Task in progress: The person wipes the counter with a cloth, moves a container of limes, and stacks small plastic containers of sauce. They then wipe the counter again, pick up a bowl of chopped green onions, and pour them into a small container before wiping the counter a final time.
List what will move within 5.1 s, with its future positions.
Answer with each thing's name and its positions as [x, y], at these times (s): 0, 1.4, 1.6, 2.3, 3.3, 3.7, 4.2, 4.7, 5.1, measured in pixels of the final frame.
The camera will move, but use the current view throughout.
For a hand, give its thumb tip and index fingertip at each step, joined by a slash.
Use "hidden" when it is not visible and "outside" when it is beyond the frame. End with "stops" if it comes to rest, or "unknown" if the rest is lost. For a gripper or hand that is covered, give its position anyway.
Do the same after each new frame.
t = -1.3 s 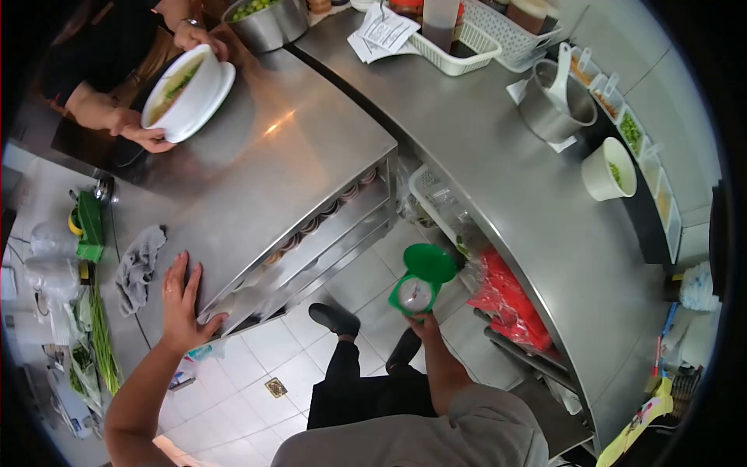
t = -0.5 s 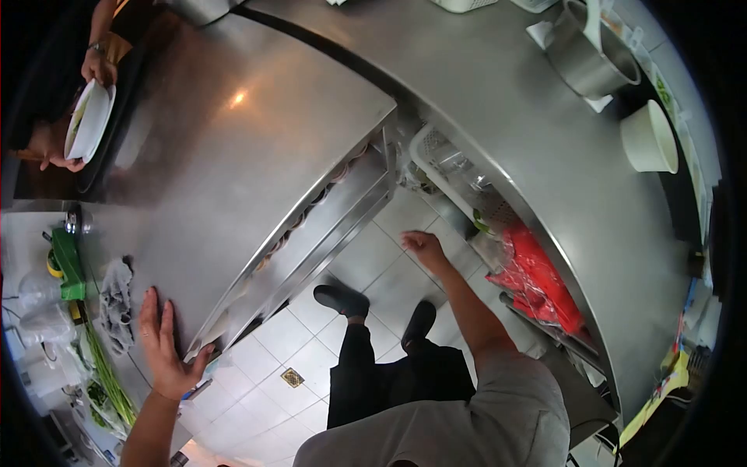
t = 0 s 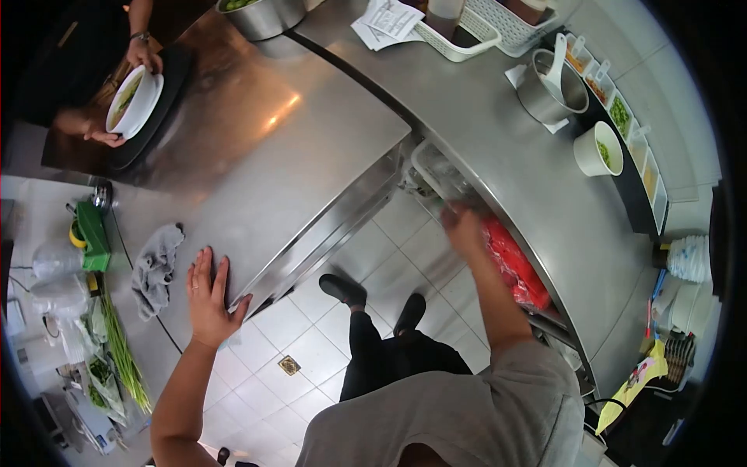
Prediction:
gray wiping cloth: [155, 270] [155, 270] [155, 270] [155, 271] [337, 49] [502, 111] [476, 124] [476, 124] [405, 76]
steel pot of limes: [261, 14] [261, 14] [261, 14] [261, 14] [261, 14] [261, 14] [251, 21] [141, 162] [111, 207]
left hand: [244, 298]/[225, 258] [238, 303]/[223, 262] [237, 303]/[222, 263] [168, 279]/[150, 276] [202, 193]/[196, 169] [232, 21]/[238, 40] [231, 26]/[242, 28] [134, 181]/[144, 176] [102, 225]/[126, 220]
right hand: [442, 211]/[448, 206] [464, 200]/[479, 184] [466, 190]/[477, 179] [371, 287]/[355, 283] [398, 75]/[414, 59] [536, 104]/[540, 108] [452, 48]/[461, 44] [486, 73]/[490, 61] [391, 95]/[396, 58]

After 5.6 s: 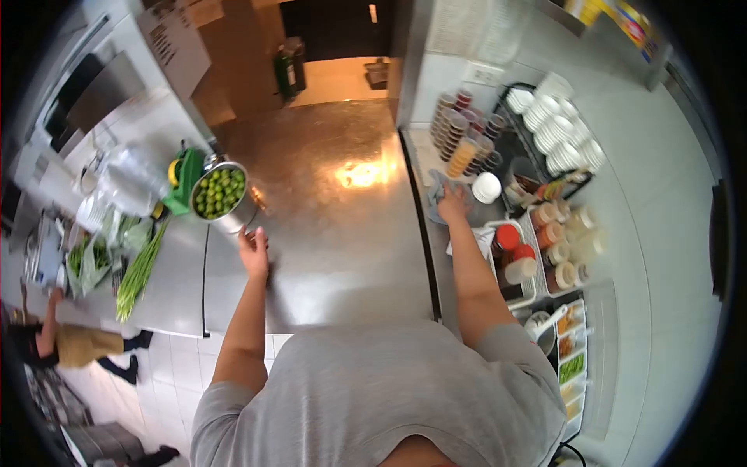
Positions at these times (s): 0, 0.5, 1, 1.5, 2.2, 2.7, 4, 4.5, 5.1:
gray wiping cloth: [440, 196] [432, 270] [477, 336] [471, 322] stops
stack of yellow-orange sauce cups: [461, 158] [461, 158] [461, 158] [463, 156] [464, 201] [472, 256] stops
small white sauce dishes: [487, 187] [487, 187] [487, 187] [487, 187] [487, 187] [487, 187] [585, 143] [577, 127] [494, 197]
left hand: [260, 230]/[246, 226] [264, 232]/[255, 226] [323, 211]/[309, 197] [459, 171]/[443, 151] [462, 220]/[457, 209] [461, 230]/[471, 207] [586, 165]/[579, 143] [575, 138]/[571, 129] [487, 203]/[491, 183]
right hand: [445, 198]/[448, 182] [436, 278]/[435, 259] [482, 343]/[485, 329] [463, 331]/[482, 321] [459, 331]/[474, 322] stops

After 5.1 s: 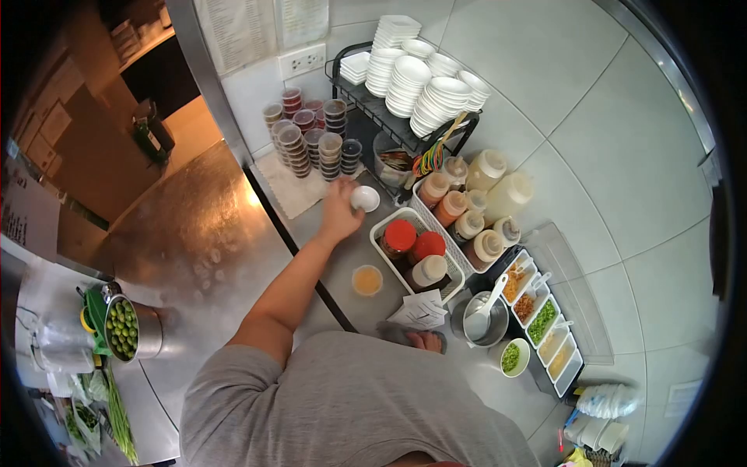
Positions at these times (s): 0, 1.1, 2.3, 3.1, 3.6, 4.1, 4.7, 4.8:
small white sauce dishes: [365, 198] [375, 212] stops
stack of brown sauce cups: [330, 154] [377, 208] stops
short stack of dark sauce cups: hidden [330, 162] [349, 246] [361, 257] stops
tall stack of brown sauce cups: [294, 151] [294, 151] [294, 151] [295, 149] [318, 229] [328, 253] stops
left hand: [361, 207]/[354, 185] [376, 220]/[359, 181] [350, 267]/[342, 232] [309, 171]/[290, 160] [330, 255]/[319, 237] [307, 256]/[308, 223] [299, 158]/[282, 153] [305, 166]/[287, 160]

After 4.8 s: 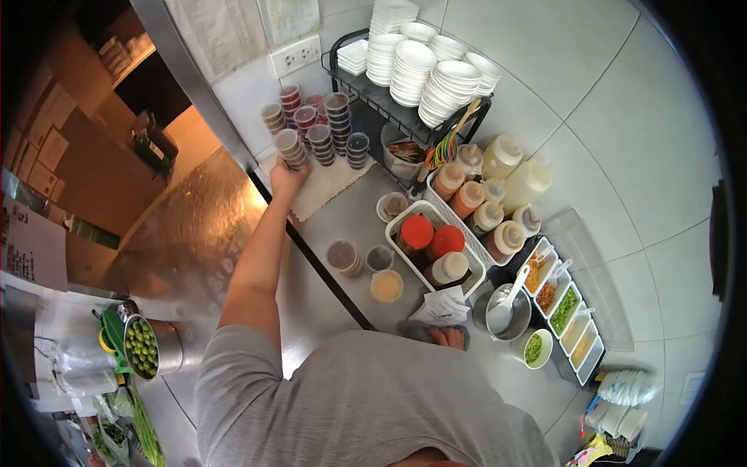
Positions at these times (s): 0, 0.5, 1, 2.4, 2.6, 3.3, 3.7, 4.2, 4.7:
stack of beige sauce cups: [291, 147] [328, 238] stops
stack of dark sauce cups: [321, 144] [321, 144] [320, 142] [358, 238] stops
short stack of black sauce cups: [357, 149] [357, 149] [357, 149] [358, 148] [356, 148] [371, 218] stops
tall stack of black sauce cups: [338, 121] [338, 121] [338, 121] [338, 121] [338, 121] [338, 121] [339, 123] [340, 122] [380, 160]
left hand: [311, 165]/[292, 161] [332, 263]/[333, 240] [335, 158]/[315, 149] [367, 167]/[347, 149] [362, 166]/[345, 150] [355, 231]/[365, 211] [348, 157]/[329, 143] [355, 148]/[331, 136] [383, 192]/[370, 169]

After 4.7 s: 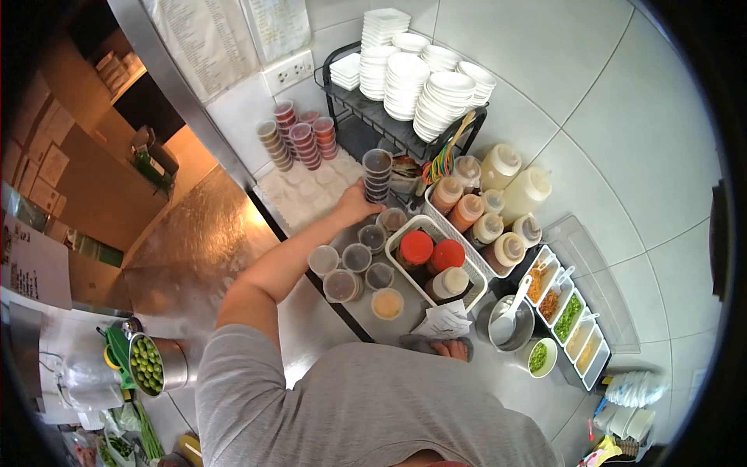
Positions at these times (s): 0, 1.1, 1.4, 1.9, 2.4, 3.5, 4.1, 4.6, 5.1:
stack of red sauce cups: [305, 145] [316, 158] [351, 213] stops
stack of beige sauce cups: [274, 146] [274, 146] [274, 146] [274, 142] [278, 153] [326, 233] stops
tall stack of red sauce cups: [286, 124] [286, 124] [286, 124] [286, 124] [286, 124] [289, 126] [288, 129] [289, 135] [358, 180]
left hand: [382, 208]/[368, 184] [333, 178]/[314, 167] [352, 237]/[351, 214] [297, 161]/[273, 162] [297, 174]/[279, 167] [308, 149]/[285, 147] [306, 145]/[293, 140] [309, 155]/[305, 151] [352, 213]/[363, 201]

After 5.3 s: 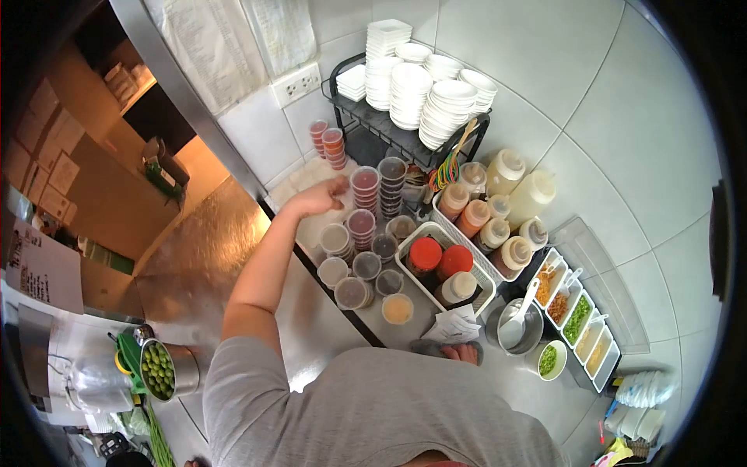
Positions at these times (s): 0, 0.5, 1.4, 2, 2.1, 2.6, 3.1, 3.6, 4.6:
gray wiping cloth: [442, 349] [442, 349] [442, 349] [442, 349] [442, 349] [442, 349] [442, 349] [440, 353] [479, 402]
stack of orange-red sauce cups: [334, 147] [334, 147] [334, 146] [343, 166] [341, 179] [338, 214] [338, 214] [338, 214] hidden
stack of red sauce cups: [319, 137] [319, 137] [319, 137] [319, 137] [319, 137] [319, 137] [316, 133] [304, 232] [308, 261]
left hand: [343, 207]/[355, 185] [365, 218]/[360, 195] [339, 161]/[319, 154] [346, 188]/[342, 172] [344, 200]/[344, 182] [327, 192]/[328, 178] [330, 144]/[313, 143] [319, 244]/[304, 234] [323, 252]/[304, 222]
right hand: [441, 360]/[441, 349] [442, 360]/[442, 351] [441, 360]/[442, 349] [441, 362]/[441, 351] [441, 362]/[441, 350] [442, 361]/[443, 350] [442, 362]/[444, 352] [435, 364]/[444, 350] [481, 401]/[495, 393]

